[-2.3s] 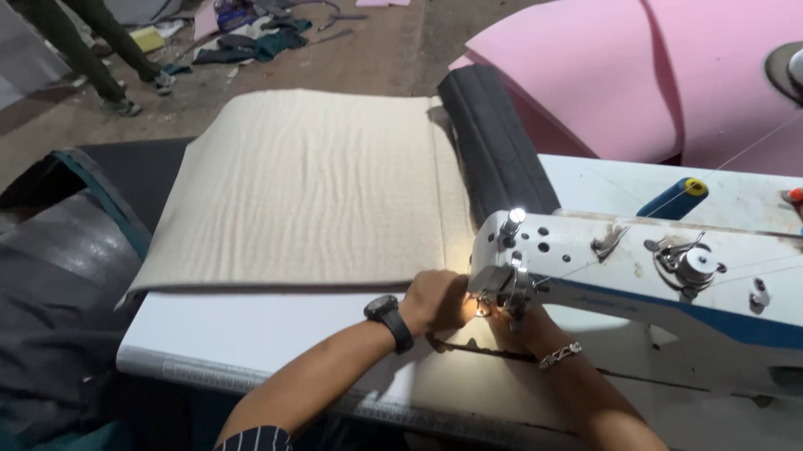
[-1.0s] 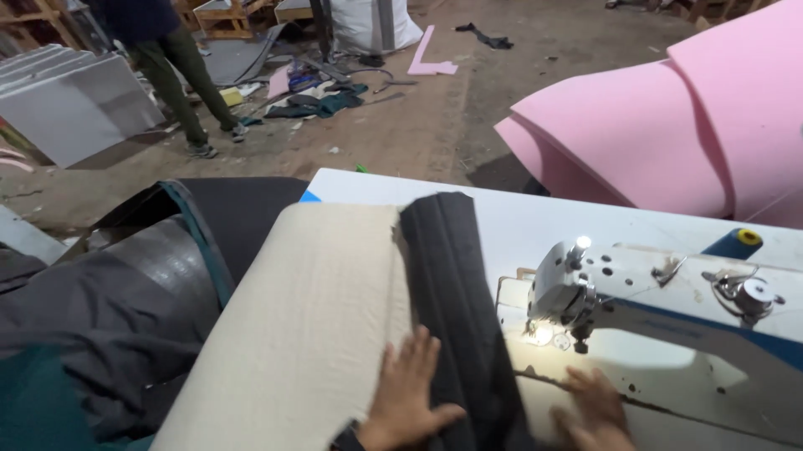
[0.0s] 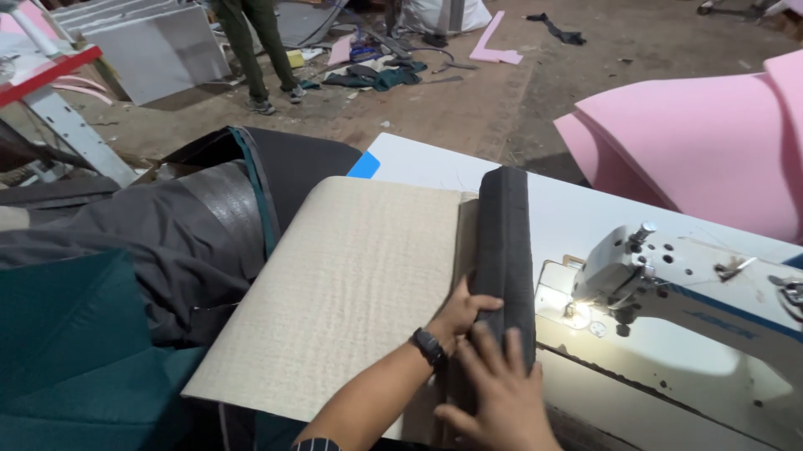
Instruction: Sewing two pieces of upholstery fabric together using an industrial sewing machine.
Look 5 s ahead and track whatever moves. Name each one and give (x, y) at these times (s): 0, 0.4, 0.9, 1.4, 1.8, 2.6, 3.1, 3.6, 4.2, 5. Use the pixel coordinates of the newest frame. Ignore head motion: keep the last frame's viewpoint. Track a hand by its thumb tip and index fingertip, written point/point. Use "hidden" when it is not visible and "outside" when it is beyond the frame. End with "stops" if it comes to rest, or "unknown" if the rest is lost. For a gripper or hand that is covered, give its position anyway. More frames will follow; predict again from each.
beige-backed black quilted upholstery panel: (383, 301) (364, 287) (379, 287) (417, 329) (435, 346) (448, 373) (431, 367) (445, 333) (475, 318) (486, 310)
left hand: (501, 302)/(483, 266) (496, 227)/(469, 182) (494, 226)/(477, 187) (542, 384)/(523, 311) (634, 422)/(652, 373) (592, 348)/(595, 297) (568, 351)/(571, 297) (567, 348)/(584, 287) (571, 334)/(582, 281) (575, 328)/(581, 278)
right hand: (444, 405)/(471, 335) (429, 395)/(436, 380) (480, 408)/(469, 392) outside/(557, 421) (608, 386)/(641, 349) (623, 359)/(654, 304) (607, 354)/(664, 312) (606, 343)/(596, 304) (614, 339)/(596, 296) (611, 316)/(600, 302)

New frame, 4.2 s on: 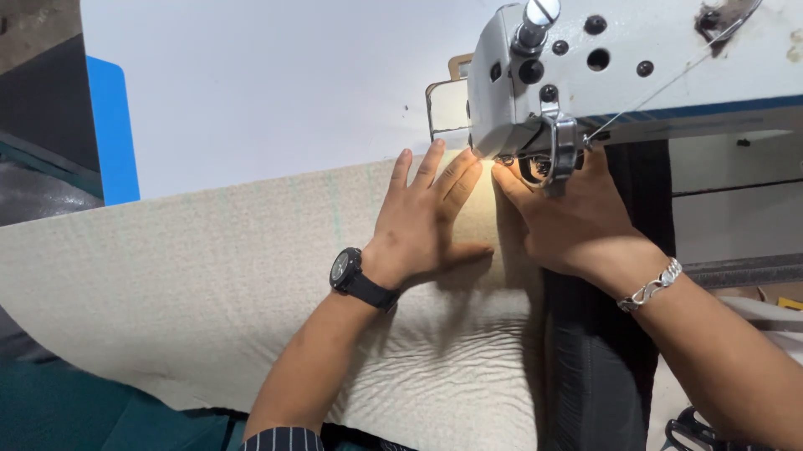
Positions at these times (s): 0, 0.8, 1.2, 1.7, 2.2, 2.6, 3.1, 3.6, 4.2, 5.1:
beige-backed black quilted upholstery panel: (364, 319) (369, 305) (367, 295) (336, 311) (339, 261) (332, 247) (342, 238) (335, 231) (335, 217) (308, 184)
left hand: (489, 253)/(472, 163) (491, 240)/(469, 155) (484, 218)/(463, 134) (483, 271)/(472, 187) (468, 220)/(453, 144) (465, 193)/(452, 119) (481, 254)/(470, 168) (471, 232)/(457, 152) (478, 265)/(467, 185) (484, 288)/(474, 195)
right hand: (544, 226)/(500, 168) (529, 196)/(508, 178) (530, 208)/(526, 183) (523, 218)/(494, 171) (511, 178)/(511, 160) (531, 191)/(520, 150) (524, 212)/(490, 162) (521, 211)/(517, 193) (514, 226)/(489, 177) (498, 277)/(495, 192)

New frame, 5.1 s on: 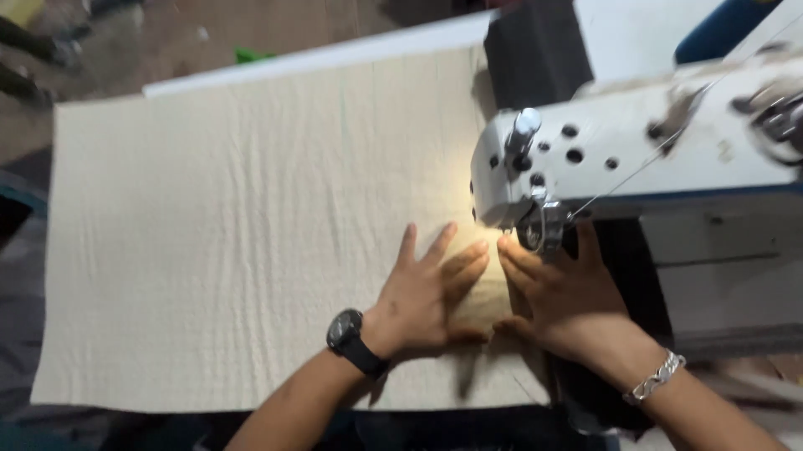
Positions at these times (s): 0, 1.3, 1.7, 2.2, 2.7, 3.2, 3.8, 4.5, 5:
beige-backed black quilted upholstery panel: (339, 236) (338, 189) (346, 164) (345, 166) (334, 140) (313, 143) (284, 167) (283, 191) (261, 210)
left hand: (488, 342)/(482, 257) (486, 333)/(480, 251) (485, 308)/(474, 232) (484, 330)/(485, 257) (468, 284)/(471, 215) (453, 250)/(455, 201) (453, 217)/(457, 218) (466, 282)/(454, 278) (456, 201)/(438, 163)
right hand: (502, 333)/(501, 256) (506, 336)/(505, 255) (502, 301)/(513, 237) (516, 335)/(505, 246) (524, 284)/(539, 261) (547, 245)/(555, 246) (471, 235)/(456, 185) (524, 254)/(522, 246) (513, 262)/(518, 255)

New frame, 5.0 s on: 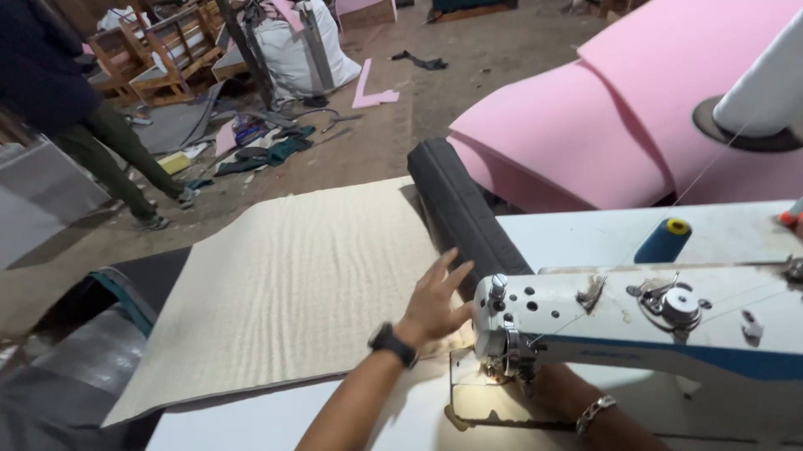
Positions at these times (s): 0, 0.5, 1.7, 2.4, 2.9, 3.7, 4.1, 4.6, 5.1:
beige-backed black quilted upholstery panel: (326, 282) (298, 268) outside (275, 424) outside outside outside outside outside
left hand: (478, 307)/(468, 275) (411, 274)/(399, 236) (409, 364)/(362, 316) (397, 310)/(368, 265) outside/(419, 397) outside outside (505, 438)/(497, 372) (504, 421)/(500, 357)
right hand: (520, 385)/(526, 380) (531, 383)/(531, 369) outside/(442, 446) outside unknown

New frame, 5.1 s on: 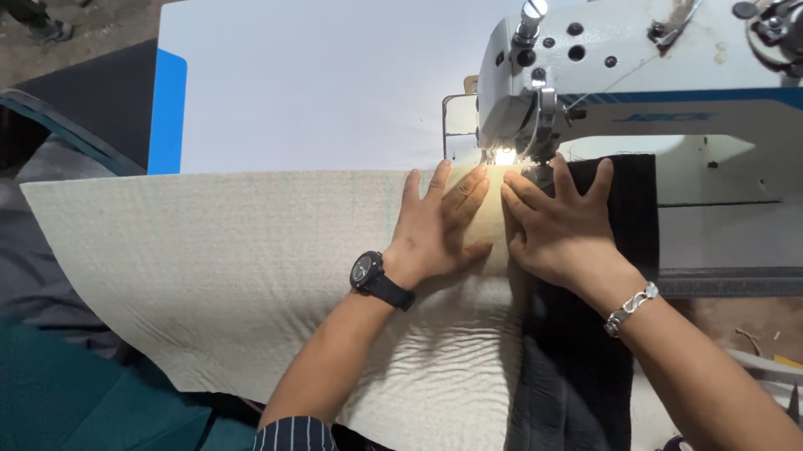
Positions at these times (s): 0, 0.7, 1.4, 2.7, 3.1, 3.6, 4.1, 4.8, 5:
beige-backed black quilted upholstery panel: (351, 307) (356, 289) (359, 276) (362, 257) (364, 246) (342, 253) (363, 261) (376, 225) (376, 215)
left hand: (486, 245)/(481, 180) (485, 234)/(476, 165) (485, 226)/(479, 158) (485, 237)/(481, 177) (479, 214)/(474, 163) (483, 210)/(480, 162) (486, 216)/(484, 167) (485, 247)/(486, 176) (481, 235)/(481, 168)
right hand: (516, 236)/(508, 183) (514, 228)/(504, 167) (518, 204)/(505, 167) (515, 215)/(504, 174) (513, 204)/(519, 199) (544, 258)/(539, 188) (514, 256)/(529, 200) (495, 247)/(506, 182) (501, 236)/(516, 203)

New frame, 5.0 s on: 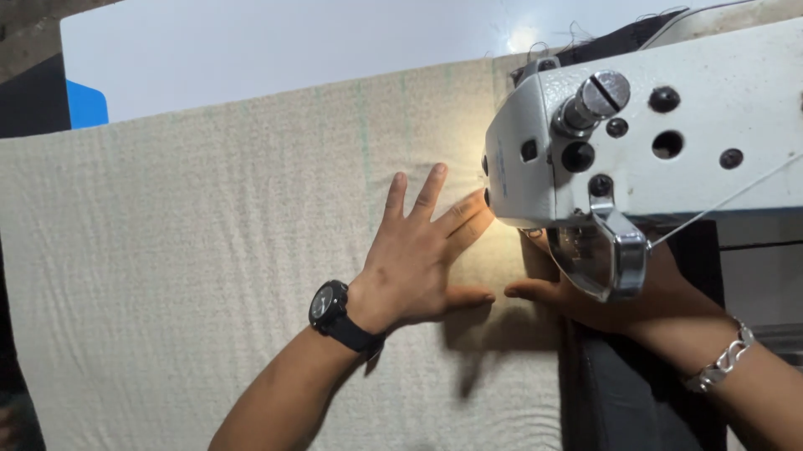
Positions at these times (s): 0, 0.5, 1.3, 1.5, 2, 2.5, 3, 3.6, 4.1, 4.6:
beige-backed black quilted upholstery panel: (358, 282) (352, 299) (336, 282) (334, 262) (335, 257) (321, 277) (332, 216) (287, 178) (329, 183) (305, 155)
left hand: (494, 300)/(486, 205) (492, 291)/(478, 196) (484, 313)/(485, 232) (487, 296)/(481, 214) (488, 272)/(481, 193) (512, 372)/(500, 273) (499, 306)/(482, 226) (504, 367)/(488, 267) (512, 336)/(487, 242) (508, 387)/(493, 272)
right hand: (519, 290)/(534, 233) (534, 293)/(554, 260) (554, 282)/(504, 231) (548, 262)/(512, 227) (552, 265)/(547, 236) (549, 305)/(495, 253) (562, 278)/(557, 268) (567, 309)/(516, 251) (560, 287)/(562, 270) (564, 317)/(538, 280)

